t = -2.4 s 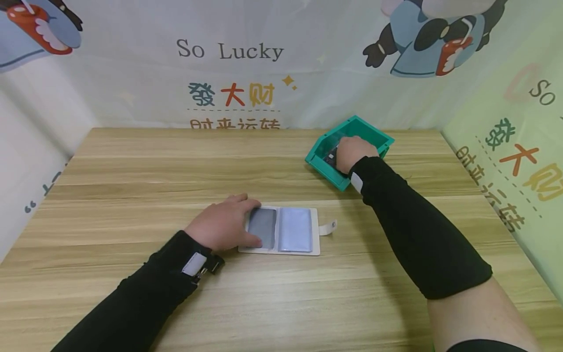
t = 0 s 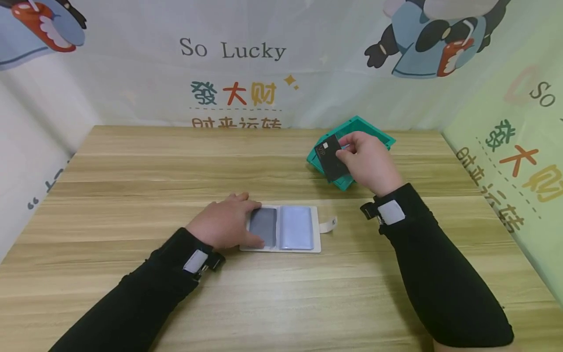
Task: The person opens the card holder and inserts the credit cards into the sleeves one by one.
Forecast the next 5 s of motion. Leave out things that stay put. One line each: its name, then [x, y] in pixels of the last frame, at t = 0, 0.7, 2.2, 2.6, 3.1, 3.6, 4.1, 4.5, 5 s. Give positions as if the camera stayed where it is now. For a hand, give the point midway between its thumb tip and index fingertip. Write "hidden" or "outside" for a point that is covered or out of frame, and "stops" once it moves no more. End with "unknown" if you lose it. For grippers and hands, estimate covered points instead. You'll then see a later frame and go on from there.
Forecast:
black credit card: [332, 157] [312, 187] [290, 218] [288, 220] [285, 223] [283, 224] [282, 225] [279, 226] [273, 225]
right hand: [328, 150] [309, 175] [285, 204] [284, 206] [281, 209] [278, 210] [276, 212] stops

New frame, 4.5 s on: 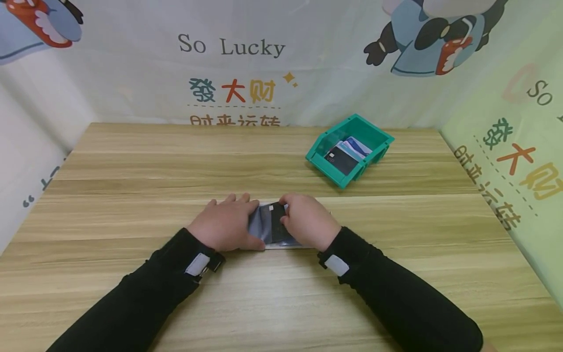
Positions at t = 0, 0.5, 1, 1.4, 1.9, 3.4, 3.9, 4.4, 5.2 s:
black credit card: [278, 224] [272, 223] [268, 223] [263, 223] stops
right hand: [274, 208] [271, 209] [269, 210] [266, 211] [264, 213] [293, 178] [329, 151] [332, 159] [331, 159]

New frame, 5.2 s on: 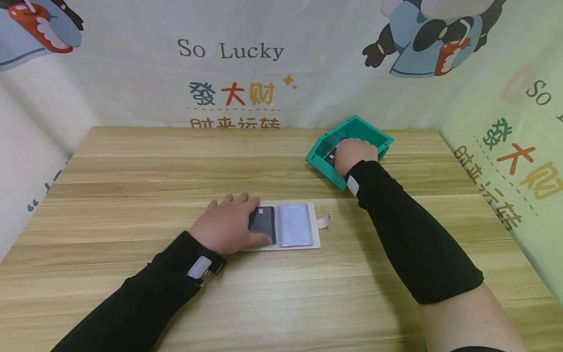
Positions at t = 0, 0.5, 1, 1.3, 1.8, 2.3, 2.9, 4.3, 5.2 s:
black credit card: [332, 156] [332, 157] [332, 157] [333, 158] [338, 161] [341, 148] [313, 167] [273, 204] [266, 221]
right hand: [331, 160] [332, 156] [332, 153] [333, 155] [334, 156] [336, 146] [312, 162] [282, 194] [291, 204]

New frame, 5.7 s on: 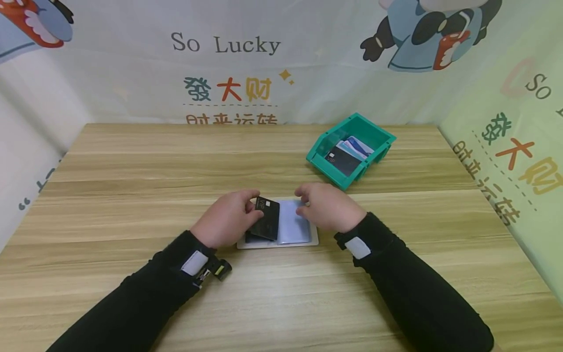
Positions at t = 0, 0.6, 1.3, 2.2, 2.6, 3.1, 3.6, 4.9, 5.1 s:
black credit card: [265, 219] [270, 220] [276, 221] [289, 221] [290, 221] stops
left hand: [257, 201] [259, 201] [262, 201] [271, 206] [273, 206] [275, 205] [276, 206] [269, 205] [262, 208]

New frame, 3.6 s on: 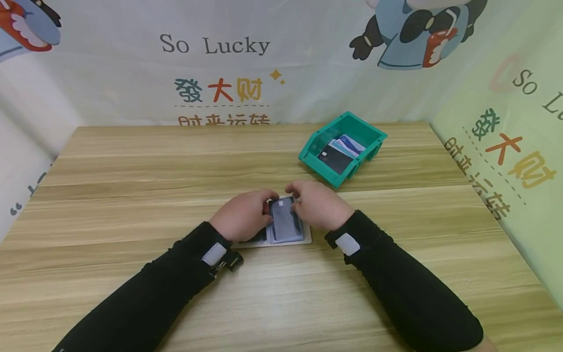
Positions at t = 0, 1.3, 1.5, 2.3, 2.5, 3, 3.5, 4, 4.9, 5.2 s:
black credit card: [285, 219] [288, 220] [288, 220] [283, 222] [280, 223] [269, 227] [271, 227] [268, 227] hidden hidden
left hand: [269, 205] [261, 205] [254, 208] [250, 212] [249, 212] [249, 211] [248, 209] [246, 207] [250, 215] [250, 216]
right hand: [282, 196] [281, 197] [282, 196] [273, 198] [269, 198] [259, 204] [256, 209] [254, 212] [258, 217] [269, 196]

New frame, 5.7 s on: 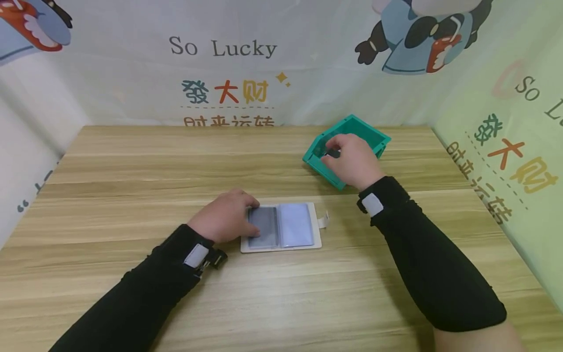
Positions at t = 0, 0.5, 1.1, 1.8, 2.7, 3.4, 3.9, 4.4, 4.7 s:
black credit card: [333, 154] [333, 154] [327, 156] [327, 156] [329, 156] [331, 146] [335, 146] [310, 167] [307, 177]
right hand: [315, 155] [325, 153] [330, 159] [330, 158] [328, 154] [332, 140] [333, 133] [318, 153] [312, 163]

